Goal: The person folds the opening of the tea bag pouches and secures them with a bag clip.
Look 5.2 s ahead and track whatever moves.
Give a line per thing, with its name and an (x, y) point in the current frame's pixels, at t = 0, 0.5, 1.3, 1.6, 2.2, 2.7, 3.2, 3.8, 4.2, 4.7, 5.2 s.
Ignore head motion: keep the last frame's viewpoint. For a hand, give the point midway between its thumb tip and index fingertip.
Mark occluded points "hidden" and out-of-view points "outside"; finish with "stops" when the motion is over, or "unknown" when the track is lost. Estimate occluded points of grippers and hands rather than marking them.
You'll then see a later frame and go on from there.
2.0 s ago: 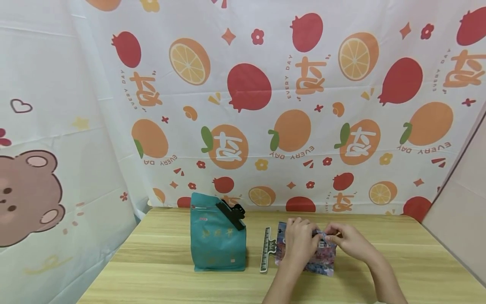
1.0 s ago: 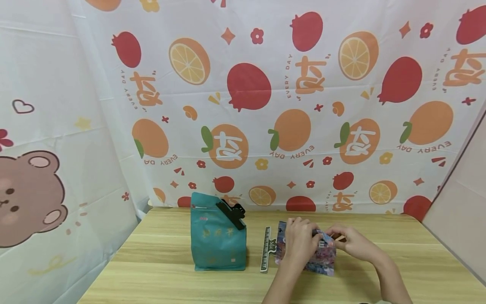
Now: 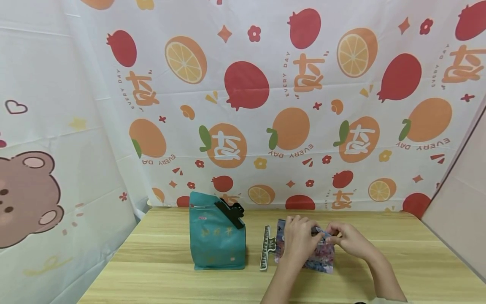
white bag clip: (267, 247) (267, 247) (267, 247) (267, 247) (267, 247) (267, 247) (268, 251) (270, 248) (276, 254) (276, 261) (275, 267)
left hand: (310, 231) (310, 232) (310, 231) (310, 231) (297, 223) (278, 216) (266, 241) (265, 248) (268, 250) (267, 254) (264, 257)
right hand: (315, 240) (315, 241) (318, 242) (318, 242) (323, 241) (327, 240) stops

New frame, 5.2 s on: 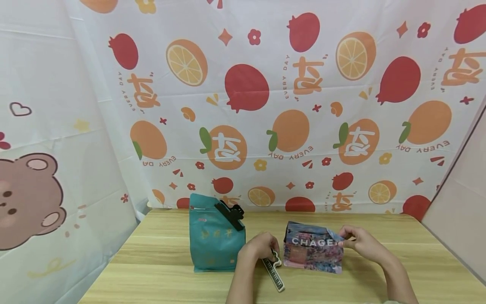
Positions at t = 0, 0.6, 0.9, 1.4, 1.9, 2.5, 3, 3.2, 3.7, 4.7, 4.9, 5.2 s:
white bag clip: (273, 269) (285, 262) (285, 261) (283, 262) (285, 259) (284, 258) (286, 255) (288, 253) (296, 253) (305, 242) (307, 239) (314, 235)
left hand: (263, 259) (266, 257) (268, 255) (268, 256) (270, 253) (270, 253) (272, 249) (274, 248) (283, 246) (292, 232) (294, 229) (299, 225)

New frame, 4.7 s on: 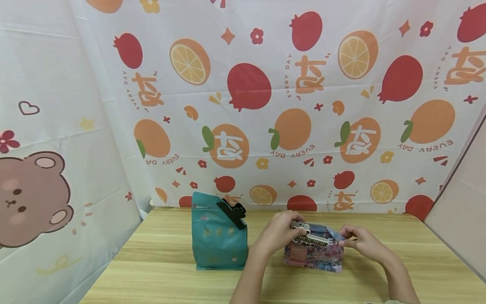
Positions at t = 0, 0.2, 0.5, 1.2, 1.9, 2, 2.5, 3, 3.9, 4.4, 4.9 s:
white bag clip: (308, 237) (310, 234) (316, 229) (319, 215) (328, 222) (327, 222) (330, 224) (335, 226) (332, 229) (332, 231) (333, 234)
left hand: (294, 229) (296, 226) (301, 222) (310, 209) (319, 214) (319, 215) (322, 217) (325, 221) (324, 222) (323, 226) (322, 229)

